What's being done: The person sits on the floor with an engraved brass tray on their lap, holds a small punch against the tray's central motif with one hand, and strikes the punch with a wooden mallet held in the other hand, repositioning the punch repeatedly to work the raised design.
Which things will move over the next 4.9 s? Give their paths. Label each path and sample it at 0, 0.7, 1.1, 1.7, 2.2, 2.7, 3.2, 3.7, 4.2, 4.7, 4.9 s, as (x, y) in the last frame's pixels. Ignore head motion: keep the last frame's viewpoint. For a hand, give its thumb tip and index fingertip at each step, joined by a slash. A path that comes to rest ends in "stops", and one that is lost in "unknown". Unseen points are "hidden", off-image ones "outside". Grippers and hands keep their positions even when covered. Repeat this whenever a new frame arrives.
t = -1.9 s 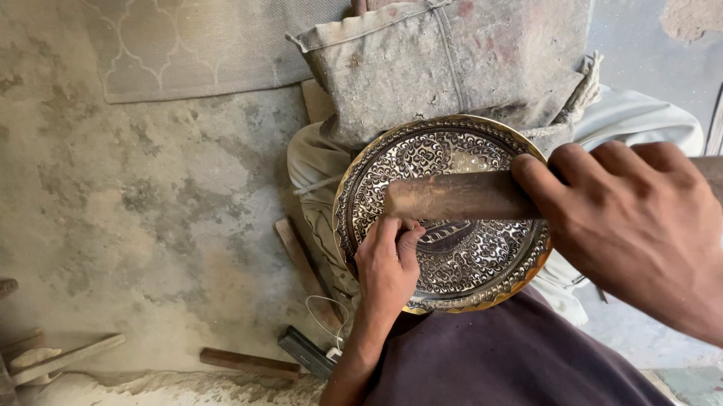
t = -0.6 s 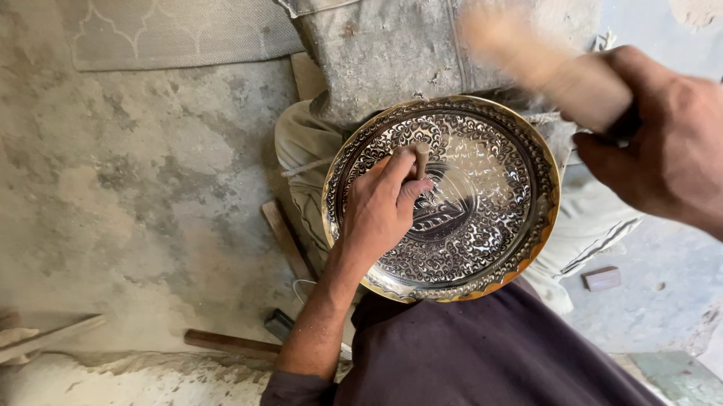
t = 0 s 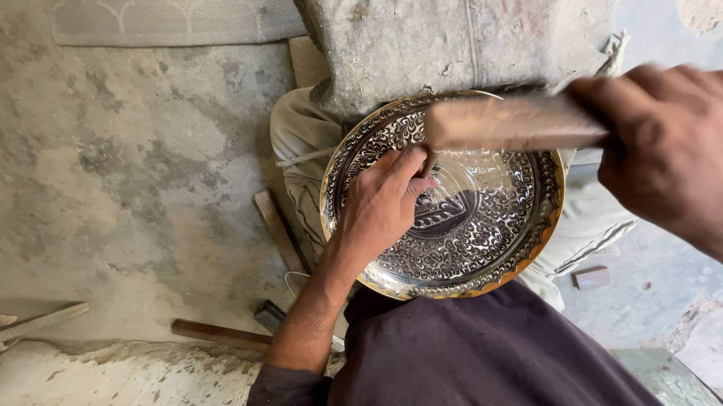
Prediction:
flat wooden mallet: (571, 122) (589, 128) (582, 136) (651, 86) (672, 83) (610, 114) (629, 131) (619, 95) (605, 99) (601, 96) (573, 111)
small stick-shaped punch: (428, 165) (432, 164) (432, 166) (431, 167) (430, 168) (432, 166) (424, 156) (425, 157) (419, 158) stops
left hand: (432, 179)/(426, 152) (431, 182)/(430, 149) (432, 182)/(432, 151) (429, 184)/(437, 150) (425, 182)/(433, 151) (426, 179)/(435, 150) (429, 173)/(425, 143) (428, 174)/(424, 146) (425, 174)/(424, 139) (417, 171)/(418, 147) (419, 171)/(417, 146)
right hand: (610, 128)/(579, 85) (608, 149)/(601, 94) (605, 148)/(581, 101) (589, 149)/(620, 85) (592, 135)/(621, 76) (595, 141)/(601, 96) (622, 156)/(625, 110) (583, 131)/(614, 75) (568, 142)/(595, 81) (566, 149)/(590, 86) (589, 146)/(579, 77)

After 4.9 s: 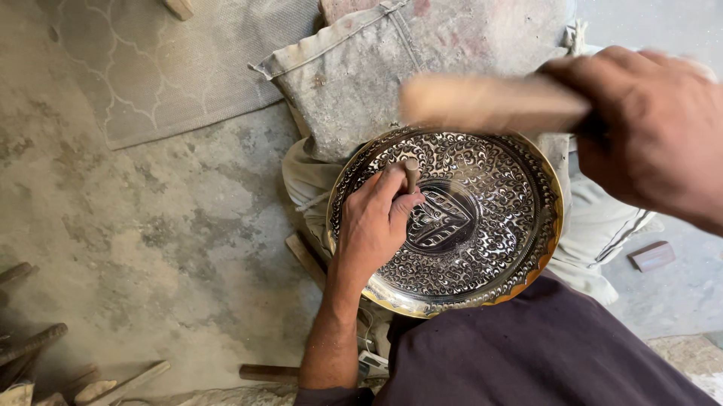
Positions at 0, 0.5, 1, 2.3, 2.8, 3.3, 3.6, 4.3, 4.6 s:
flat wooden mallet: (554, 105) (564, 106) (555, 130) (560, 114) (592, 94) (581, 120) (581, 117) (601, 113) (572, 134)
left hand: (420, 192)/(413, 171) (417, 191)/(412, 166) (417, 192)/(413, 163) (425, 187)/(413, 162) (424, 187)/(414, 160) (427, 187)/(415, 157) (426, 189)/(419, 156) (427, 190)/(421, 155) (426, 187)/(424, 159)
right hand: (582, 133)/(548, 74) (582, 130)/(556, 78) (588, 163)/(567, 100) (605, 120)/(553, 77) (637, 113)/(595, 91) (641, 125)/(590, 85) (604, 135)/(558, 82) (616, 134)/(575, 93) (592, 155)/(576, 106)

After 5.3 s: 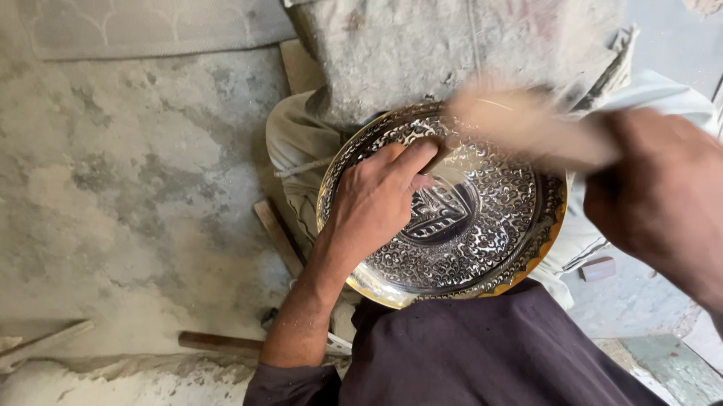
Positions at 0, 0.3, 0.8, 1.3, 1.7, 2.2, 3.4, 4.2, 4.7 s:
engraved round brass tray: (442, 203) (442, 203) (442, 203) (442, 203) (437, 201) (456, 206) (457, 200) stops
flat wooden mallet: (587, 142) (671, 102) (590, 146) (619, 190) (616, 202) (617, 205) (658, 121) (654, 118) (648, 117)
small stick-shaped punch: (434, 160) (437, 154) (432, 156) (277, 231) (320, 232) (374, 120) (480, 148) (474, 146) (472, 146)
left hand: (428, 174)/(438, 146) (433, 170)/(439, 133) (433, 169)/(428, 141) (304, 230)/(273, 218) (341, 241)/(312, 220) (356, 152)/(356, 121) (487, 161)/(493, 122) (475, 160)/(480, 127) (473, 157)/(476, 127)
right hand: (600, 168)/(594, 126) (627, 142)/(653, 92) (613, 166)/(607, 127) (585, 193)/(611, 175) (587, 196)/(616, 171) (586, 200)/(615, 176) (664, 119)/(660, 88) (672, 123)/(670, 88) (676, 124)/(677, 80)

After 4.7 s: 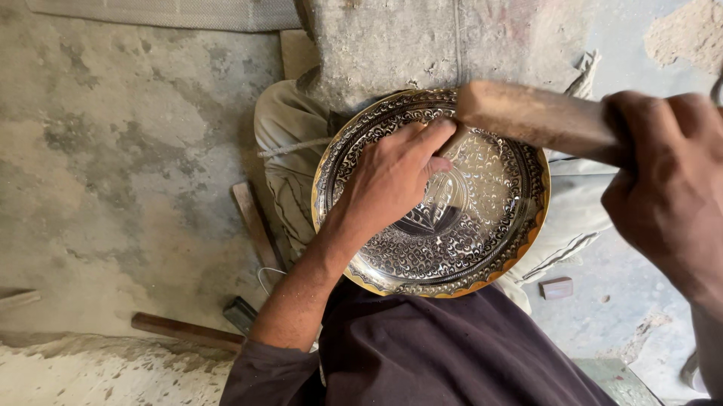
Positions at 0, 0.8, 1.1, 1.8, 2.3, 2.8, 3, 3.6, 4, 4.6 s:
flat wooden mallet: (604, 133) (628, 154) (639, 105) (602, 103) (569, 122) (558, 120) (589, 86) (549, 113) (552, 111) (562, 89)
small stick-shaped punch: (450, 144) (421, 147) (433, 152) (427, 159) (424, 163) (420, 160) (415, 159) stops
left hand: (449, 156)/(454, 126) (438, 165)/(423, 136) (447, 174)/(436, 139) (441, 175)/(429, 147) (442, 175)/(425, 158) (435, 174)/(419, 158) (433, 170)/(414, 160) stops
right hand: (627, 142)/(629, 101) (622, 180)/(629, 140) (619, 170)/(627, 152) (621, 123)/(605, 80) (596, 121)/(571, 74) (585, 130)/(561, 82) (579, 122)/(574, 48) (583, 116)/(559, 58) (581, 121)/(545, 66) (563, 112)/(549, 45)

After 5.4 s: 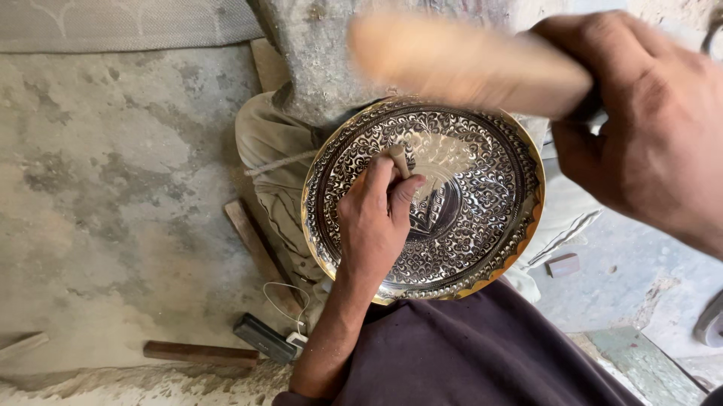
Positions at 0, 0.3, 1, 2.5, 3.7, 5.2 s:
flat wooden mallet: (554, 81) (550, 71) (537, 93) (548, 63) (515, 96) (530, 101)
left hand: (422, 177)/(401, 167) (421, 173)/(402, 164) (423, 171)/(402, 163) (420, 171)/(402, 148) (418, 176)/(399, 155) (421, 177)/(399, 179)
right hand: (561, 104)/(531, 41) (559, 103)/(539, 35) (574, 94)/(530, 47) (570, 82)/(518, 52) (547, 105)/(515, 55) (555, 89)/(508, 43)

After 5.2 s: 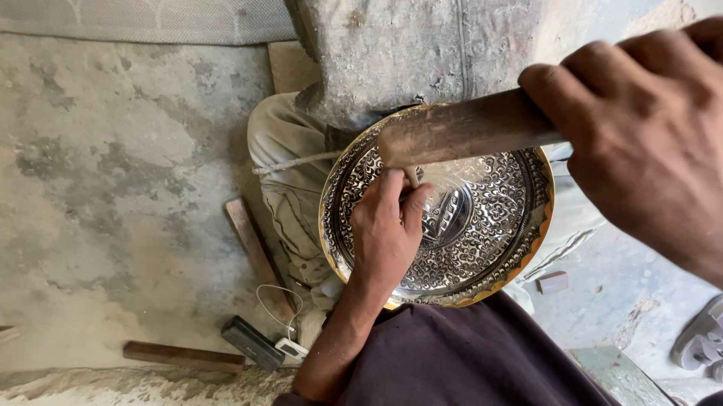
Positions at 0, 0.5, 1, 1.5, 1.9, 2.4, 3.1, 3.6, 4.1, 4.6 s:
engraved round brass tray: (436, 205) (436, 205) (436, 205) (436, 205) (436, 205) (436, 205) (430, 204) (436, 205) (443, 225) (435, 209)
flat wooden mallet: (548, 116) (540, 123) (552, 73) (537, 107) (581, 54) (622, 147) (598, 216) (582, 217) (593, 205) (628, 151)
small stick-shaped punch: (412, 177) (411, 178) (406, 177) (408, 184) (406, 177) (264, 225) (312, 235) (303, 175) (343, 136) (422, 165)
left hand: (433, 184)/(411, 184) (430, 185)/(410, 182) (427, 186)/(410, 181) (427, 187)/(409, 181) (426, 185)/(407, 185) (293, 221)/(270, 222) (334, 244)/(314, 227) (321, 184)/(298, 160) (349, 152)/(334, 134) (440, 179)/(426, 156)
right hand: (571, 107)/(532, 60) (569, 108)/(529, 79) (544, 110)/(545, 39) (554, 114)/(521, 63) (536, 103)/(564, 16) (568, 174)/(611, 159) (569, 209)/(588, 192) (547, 217)/(561, 194) (558, 200)/(563, 188) (584, 182)/(609, 156)

